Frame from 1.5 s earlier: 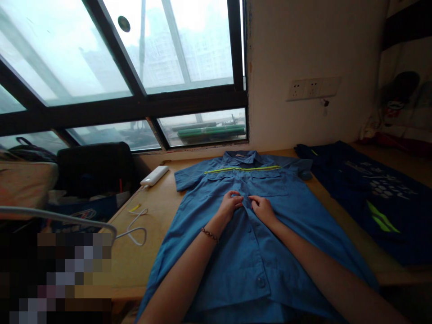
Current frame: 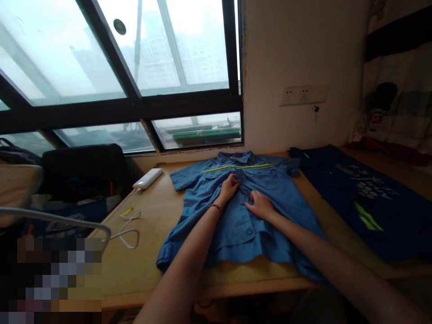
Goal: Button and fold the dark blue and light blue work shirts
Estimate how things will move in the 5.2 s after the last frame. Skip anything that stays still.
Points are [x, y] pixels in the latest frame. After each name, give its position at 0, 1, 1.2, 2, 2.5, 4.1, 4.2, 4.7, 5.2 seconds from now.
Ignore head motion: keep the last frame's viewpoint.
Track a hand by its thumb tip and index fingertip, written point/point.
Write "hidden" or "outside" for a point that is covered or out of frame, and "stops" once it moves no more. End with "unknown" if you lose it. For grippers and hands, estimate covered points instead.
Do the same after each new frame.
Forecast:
left hand: [239, 185]/[239, 177] [243, 206]/[243, 202] stops

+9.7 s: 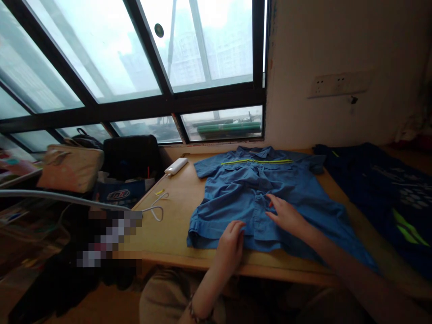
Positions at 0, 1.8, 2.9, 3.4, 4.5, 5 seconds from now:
light blue work shirt: [262, 197] [262, 187] stops
left hand: [242, 234]/[249, 227] [272, 213]/[267, 209] [271, 213]/[265, 211] [269, 202]/[267, 203] stops
right hand: [266, 214]/[264, 198] [287, 189]/[280, 187] unknown

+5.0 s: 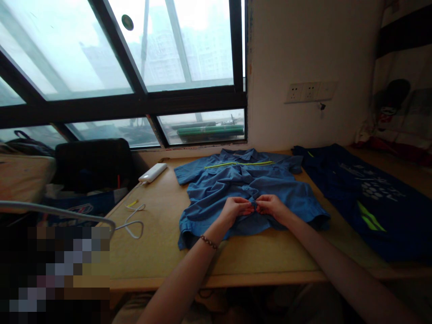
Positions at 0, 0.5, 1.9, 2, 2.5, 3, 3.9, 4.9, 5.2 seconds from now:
left hand: [252, 205]/[250, 204] [254, 206]/[252, 206] [249, 205]/[245, 201] [249, 206]/[245, 201] [251, 208]/[248, 202] [251, 204]/[247, 199] [248, 202]/[242, 194] [245, 196]/[240, 190] [244, 195]/[239, 189]
right hand: [256, 202]/[256, 204] [252, 206]/[255, 207] [252, 211]/[254, 210] [251, 211]/[254, 210] [252, 203]/[254, 205] [255, 198]/[256, 203] [255, 205]/[253, 207] [257, 204]/[253, 204] [253, 206]/[252, 210]

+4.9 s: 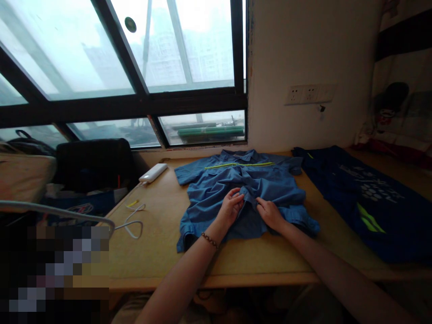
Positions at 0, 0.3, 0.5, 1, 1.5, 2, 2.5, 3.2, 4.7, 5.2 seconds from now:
light blue work shirt: [246, 192] [245, 192] [245, 192] [246, 192] [245, 192] [245, 192] [246, 192] [247, 194] [248, 209] [246, 214]
left hand: [245, 197]/[240, 190] [244, 196]/[240, 190] [246, 197]/[241, 190] [248, 199]/[244, 191] [250, 200]/[247, 194] [250, 199]/[246, 195] [251, 204]/[251, 201] [249, 204]/[254, 199] [117, 284]/[122, 256] unknown
right hand: [257, 204]/[253, 204] [253, 206]/[252, 211] [254, 203]/[257, 206] [255, 209]/[249, 198] [255, 209]/[249, 204] [255, 209]/[249, 200] [258, 208]/[251, 196] [257, 205]/[256, 206] [402, 267]/[372, 228] unknown

